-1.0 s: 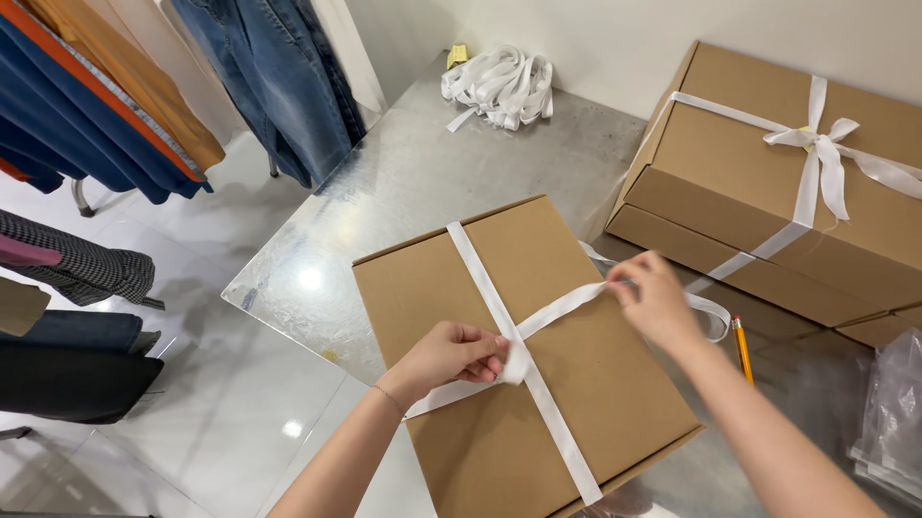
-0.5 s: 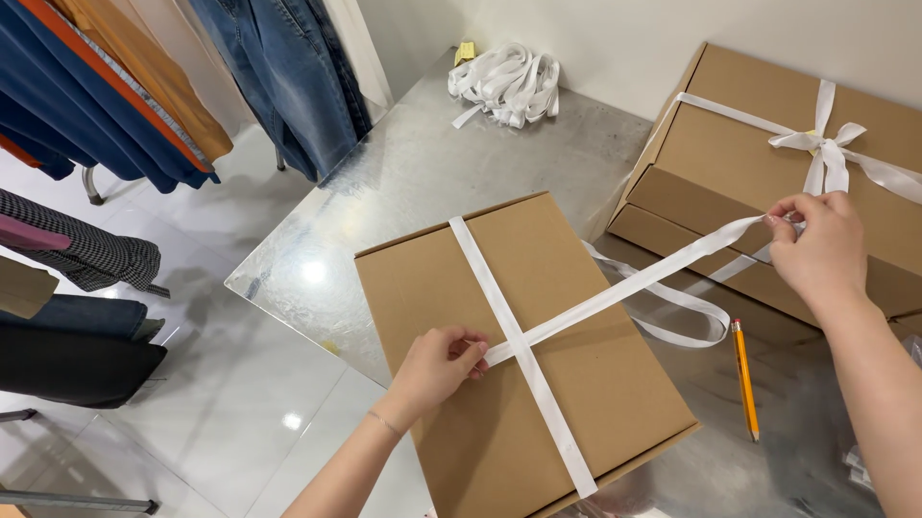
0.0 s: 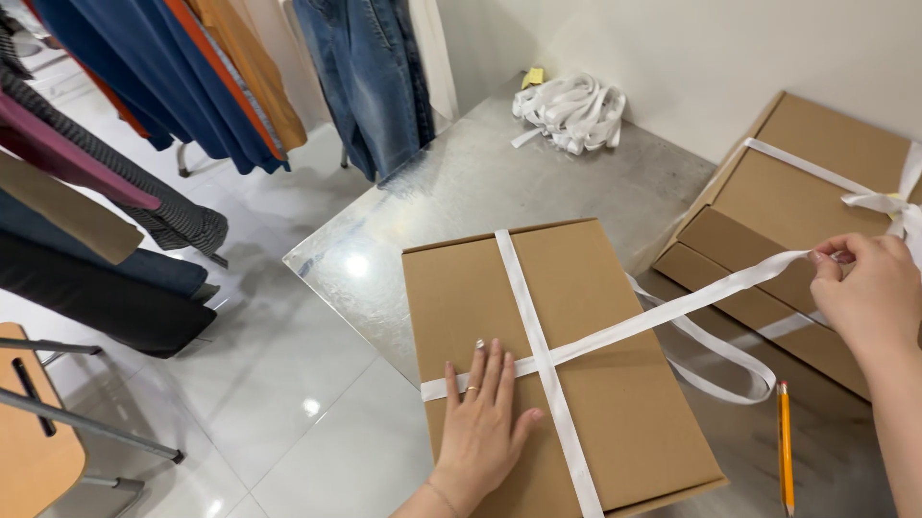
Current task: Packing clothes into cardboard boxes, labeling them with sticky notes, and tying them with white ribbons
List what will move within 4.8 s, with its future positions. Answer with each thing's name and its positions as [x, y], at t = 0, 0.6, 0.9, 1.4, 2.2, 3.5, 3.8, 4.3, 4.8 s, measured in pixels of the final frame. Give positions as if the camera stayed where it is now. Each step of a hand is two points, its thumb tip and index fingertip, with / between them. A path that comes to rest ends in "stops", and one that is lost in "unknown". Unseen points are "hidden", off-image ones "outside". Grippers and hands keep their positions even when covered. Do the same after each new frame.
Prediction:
white ribbon: [547, 360] [556, 359] [556, 359] [556, 359] [556, 359] [562, 389] [549, 381] [544, 364] [540, 370]
left hand: [543, 408]/[514, 354] [568, 330]/[554, 300] [425, 256]/[428, 241] [538, 351]/[524, 318] [615, 407]/[607, 373] [558, 489]/outside [515, 448]/[517, 475] [553, 405]/[542, 413] [548, 408]/[542, 416]
right hand: [823, 257]/[815, 255] [610, 255]/[607, 225] [545, 260]/[533, 225] [702, 359]/[691, 361] [660, 339]/[646, 332] [540, 491]/[514, 460] [558, 428]/[566, 434] [647, 374]/[646, 373] [588, 372]/[586, 367]

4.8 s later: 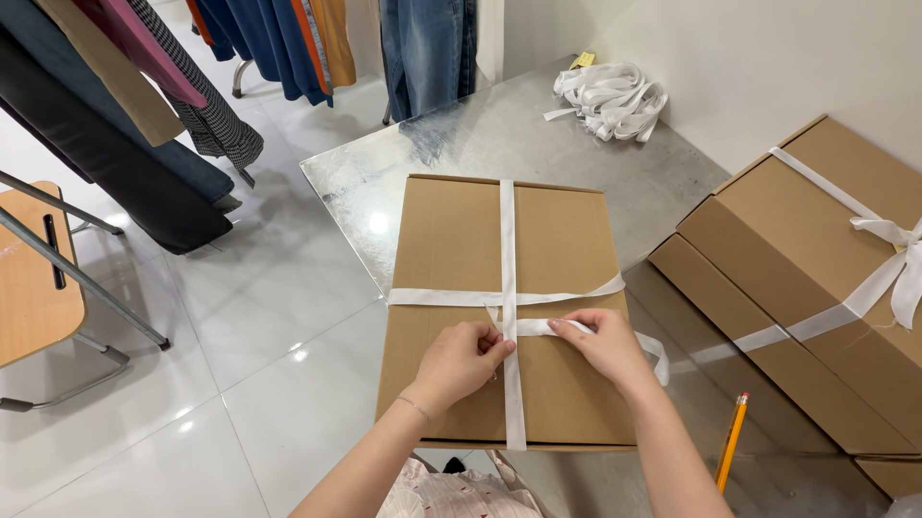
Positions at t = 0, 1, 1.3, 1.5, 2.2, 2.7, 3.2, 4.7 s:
white ribbon: [510, 314] [513, 311] [513, 309] [517, 310] [509, 307] [506, 304] [508, 306] [520, 264]
left hand: [507, 345]/[500, 354] [344, 299]/[354, 305] [326, 301]/[337, 308] [358, 317]/[345, 344] [381, 308]/[377, 317] [349, 305]/[352, 308] [356, 305]/[366, 310] [564, 103]/[563, 109]
right hand: [555, 328]/[556, 327] [626, 293]/[624, 296] [627, 308]/[629, 306] [613, 294]/[617, 304] [631, 293]/[638, 288] [634, 301]/[651, 301] [660, 326]/[668, 334] [635, 111]/[620, 110]

